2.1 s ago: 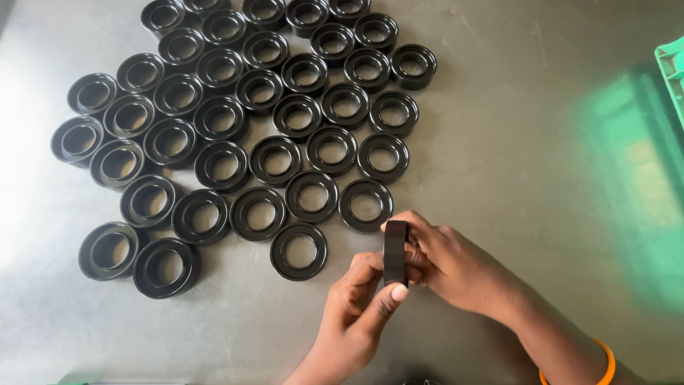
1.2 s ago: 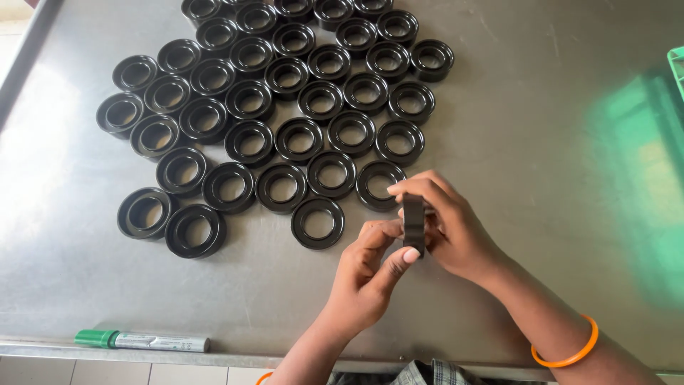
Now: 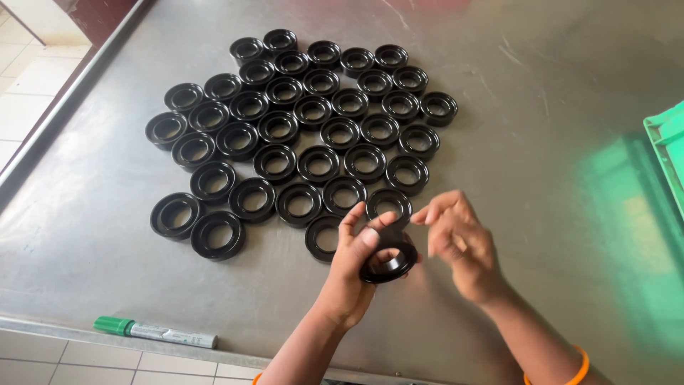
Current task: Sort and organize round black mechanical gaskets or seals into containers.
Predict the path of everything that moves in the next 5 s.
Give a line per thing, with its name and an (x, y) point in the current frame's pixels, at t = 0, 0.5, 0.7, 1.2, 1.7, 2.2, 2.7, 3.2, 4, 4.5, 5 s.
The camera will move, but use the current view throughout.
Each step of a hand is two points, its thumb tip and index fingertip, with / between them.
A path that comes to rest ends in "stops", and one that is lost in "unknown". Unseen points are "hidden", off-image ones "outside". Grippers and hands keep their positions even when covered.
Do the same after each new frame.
black round rubber seal: (388, 258) (455, 197) (486, 176) (493, 173) stops
black round rubber seal: (388, 207) (384, 206) (377, 203) (410, 224) (409, 206) (405, 219) (405, 211) (405, 216) (376, 208) (390, 231) (453, 176)
left hand: (371, 231)/(364, 204) (392, 244)/(381, 224) (379, 228)/(378, 217) (408, 236)/(411, 227) (404, 231)/(412, 220) (401, 236)/(412, 233) (400, 233)/(412, 224) (404, 230)/(415, 225) (357, 181)/(382, 177) (391, 209)/(386, 167) (398, 197)/(398, 185)
right hand: (438, 250)/(421, 255) (440, 212)/(445, 199) (467, 191)/(476, 184) (417, 205)/(406, 188) (417, 206)/(405, 188) (415, 211)/(398, 187) (416, 218)/(402, 193) (418, 210)/(401, 188) (373, 230)/(383, 201) (409, 232)/(390, 232) (444, 197)/(459, 188)

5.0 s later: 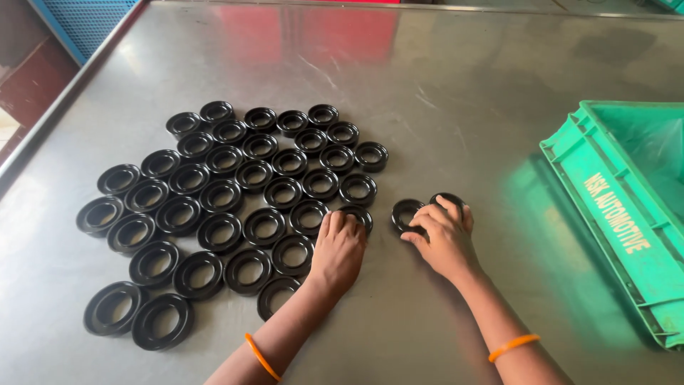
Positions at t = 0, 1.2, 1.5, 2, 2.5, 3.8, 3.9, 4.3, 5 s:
black round rubber seal: (409, 215) (459, 170) stops
black round rubber seal: (354, 220) (390, 253) (388, 253) (385, 250) (371, 242) (424, 207) (429, 201) (457, 188) (457, 188)
black round rubber seal: (357, 189) (357, 189) (357, 189) (357, 189) (357, 189) (365, 185) (363, 186) (392, 231) (392, 248)
left hand: (361, 242)/(359, 230) (395, 284)/(395, 268) (394, 284)/(392, 268) (387, 277)/(386, 267) (339, 234)/(368, 240) (364, 206)/(364, 193) (366, 206)/(366, 199) (396, 254)/(394, 247) (393, 276)/(392, 264)
right hand: (405, 234)/(416, 223) (394, 253)/(384, 238) (397, 259)/(382, 238) (398, 249)/(380, 226) (383, 251)/(375, 242) (416, 226)/(423, 213) (423, 221)/(430, 211) (416, 223)/(401, 214) (401, 249)/(386, 225)

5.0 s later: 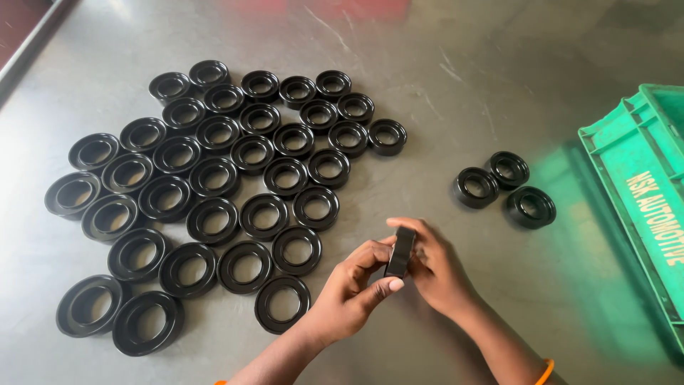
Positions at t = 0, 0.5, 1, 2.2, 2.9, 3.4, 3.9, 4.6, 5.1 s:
black round rubber seal: (401, 253) (396, 263) (379, 243) (377, 248) (480, 218) stops
black round rubber seal: (296, 250) (296, 250) (296, 250) hidden (395, 245) (403, 250) (402, 263) (363, 249) (371, 267)
left hand: (400, 284)/(399, 269) (405, 287)/(404, 271) (347, 235)/(375, 244) (345, 224)/(332, 229) (391, 268)/(397, 264) (404, 287)/(405, 269) (405, 289)/(406, 274) (328, 227)/(368, 227) (359, 246)/(356, 209)
right hand: (409, 249)/(393, 223) (402, 258)/(387, 226) (396, 247)/(385, 236) (380, 277)/(381, 255) (395, 243)/(384, 224) (398, 253)/(392, 223) (400, 250)/(390, 227) (376, 268)/(367, 243) (390, 301)/(386, 294)

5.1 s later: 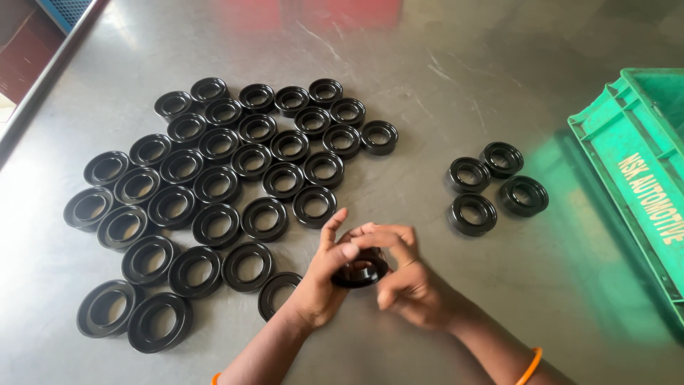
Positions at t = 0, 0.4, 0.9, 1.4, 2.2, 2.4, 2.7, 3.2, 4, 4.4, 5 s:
black round rubber seal: (524, 196) (524, 196) (527, 199) (577, 206) stops
black round rubber seal: (501, 159) (501, 159) (500, 162) (538, 144) stops
black round rubber seal: (468, 175) (468, 175) (468, 175) (543, 176) stops
black round rubber seal: (359, 267) (365, 273) (432, 186) (507, 153) stops
black round rubber seal: (314, 205) (314, 205) (317, 214) (351, 215) (377, 242) (378, 251) (367, 249) (336, 247) (369, 247) (445, 211) (454, 205)
black round rubber seal: (323, 169) (323, 169) (323, 169) (323, 169) (323, 169) (323, 169) (323, 169) (323, 169) (323, 169) (344, 185) (384, 232)
left hand: (350, 248)/(347, 213) (364, 253)/(347, 210) (338, 244)/(325, 216) (354, 231)/(350, 221) (383, 273)/(384, 264) (381, 270)/(387, 259) (366, 256)/(375, 258) (297, 221)/(348, 218) (355, 220)/(349, 185) (354, 203)/(347, 193) (388, 258)/(387, 246)
right hand: (381, 300)/(379, 294) (370, 288)/(369, 274) (435, 203)/(438, 187) (436, 191)/(431, 183) (379, 243)/(368, 221) (379, 245)/(366, 219) (383, 244)/(362, 221) (355, 284)/(348, 261) (373, 275)/(366, 254) (432, 203)/(442, 206) (389, 232)/(377, 214)

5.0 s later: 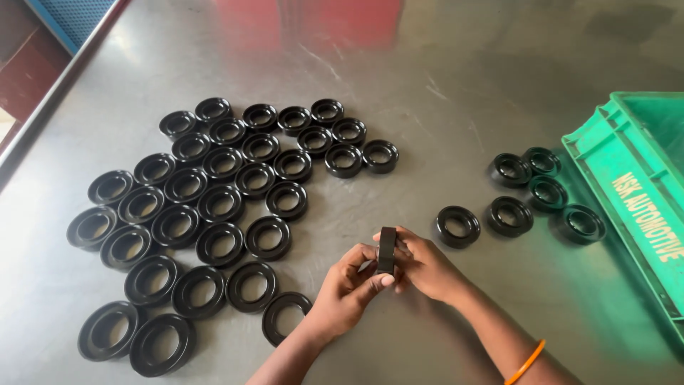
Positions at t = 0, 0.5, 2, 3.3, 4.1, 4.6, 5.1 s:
black round rubber seal: (387, 251) (387, 262) (362, 277) (494, 185) stops
black round rubber seal: (286, 319) (286, 319) (286, 319) (382, 247) (389, 257) (384, 262) (369, 249)
left hand: (390, 279)/(390, 266) (393, 285)/(393, 272) (384, 294)/(338, 206) (383, 267)/(378, 264) (399, 285)/(397, 277) (397, 286)/(396, 276) (342, 244)/(367, 248)
right hand: (391, 250)/(379, 231) (389, 255)/(376, 226) (382, 282)/(369, 279) (392, 247)/(379, 234) (390, 261)/(379, 235) (389, 262)/(373, 236) (379, 256)/(372, 252)

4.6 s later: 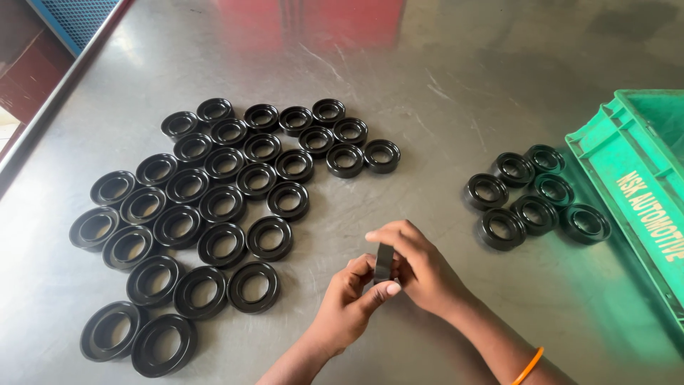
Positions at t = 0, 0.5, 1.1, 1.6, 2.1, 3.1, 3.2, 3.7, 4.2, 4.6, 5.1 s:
black round rubber seal: (384, 263) (369, 250) (359, 264) (387, 240) (439, 193) (456, 187) stops
black round rubber seal: (381, 155) (381, 155) (381, 155) (381, 155) (378, 175) (396, 245) (397, 242) (398, 246) (398, 243) (393, 244) (386, 243)
left hand: (397, 286)/(396, 277) (343, 244)/(368, 248) (336, 236)/(352, 224) (396, 259)/(388, 202) (383, 195)/(377, 178) (403, 271)/(404, 260) (404, 273)/(403, 264) (401, 270)/(403, 264) (404, 270)/(406, 265) (387, 256)/(401, 255) (363, 241)/(381, 248)
right hand: (389, 262)/(373, 237) (380, 256)/(373, 252) (374, 306)/(352, 276) (387, 266)/(387, 253) (431, 215)/(437, 197) (408, 245)/(388, 218) (402, 251)/(388, 226) (403, 247)/(388, 217) (395, 240)/(387, 244) (395, 247)/(380, 247) (391, 239)/(388, 244)

